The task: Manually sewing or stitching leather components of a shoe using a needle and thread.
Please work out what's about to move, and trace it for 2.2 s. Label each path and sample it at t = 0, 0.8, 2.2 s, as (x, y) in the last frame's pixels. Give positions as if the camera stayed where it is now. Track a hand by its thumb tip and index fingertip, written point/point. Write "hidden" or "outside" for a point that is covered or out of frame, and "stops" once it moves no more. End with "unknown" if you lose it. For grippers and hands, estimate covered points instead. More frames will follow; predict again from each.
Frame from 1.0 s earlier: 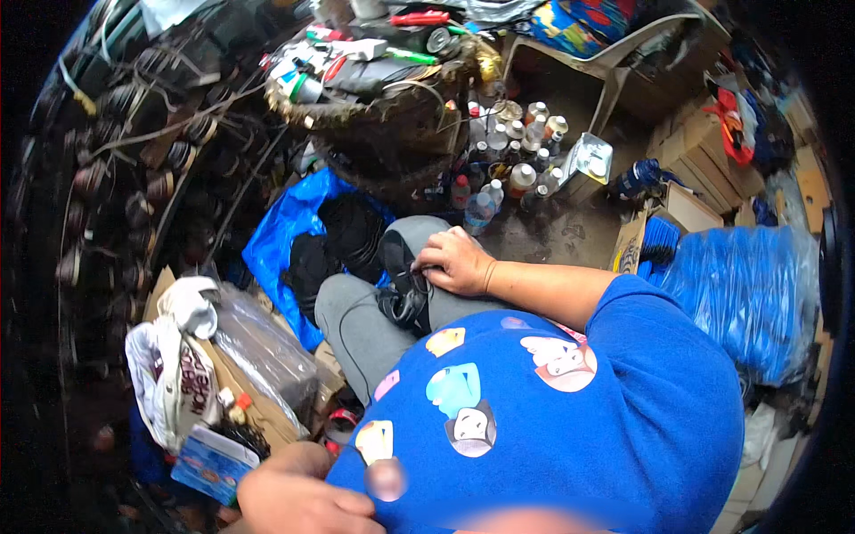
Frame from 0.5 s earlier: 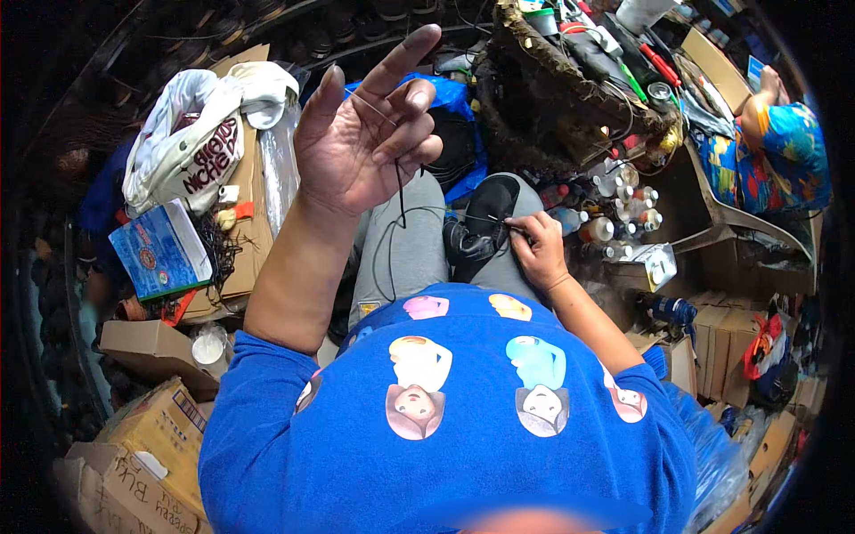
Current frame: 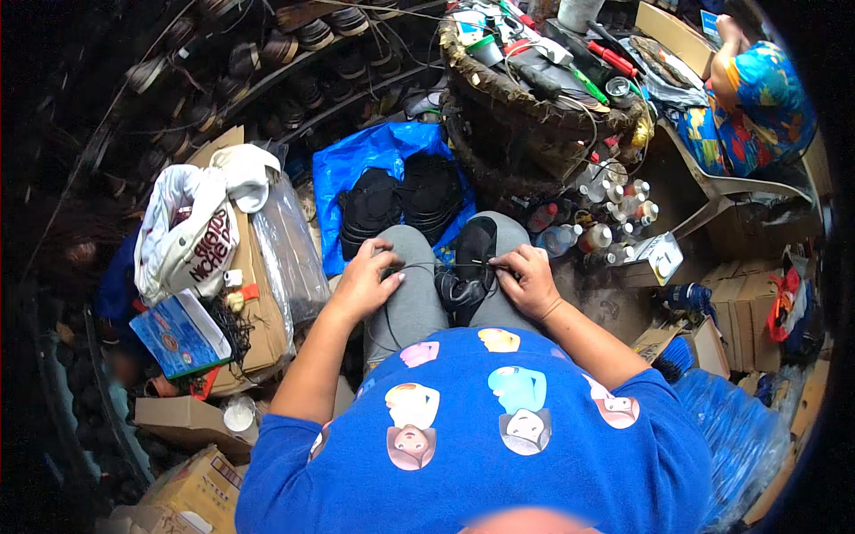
needle with sewing thread: (434, 266) (409, 273) (405, 271)
left hand: (402, 282)/(398, 260) (444, 42)/(447, 31) (451, 21)/(444, 17)

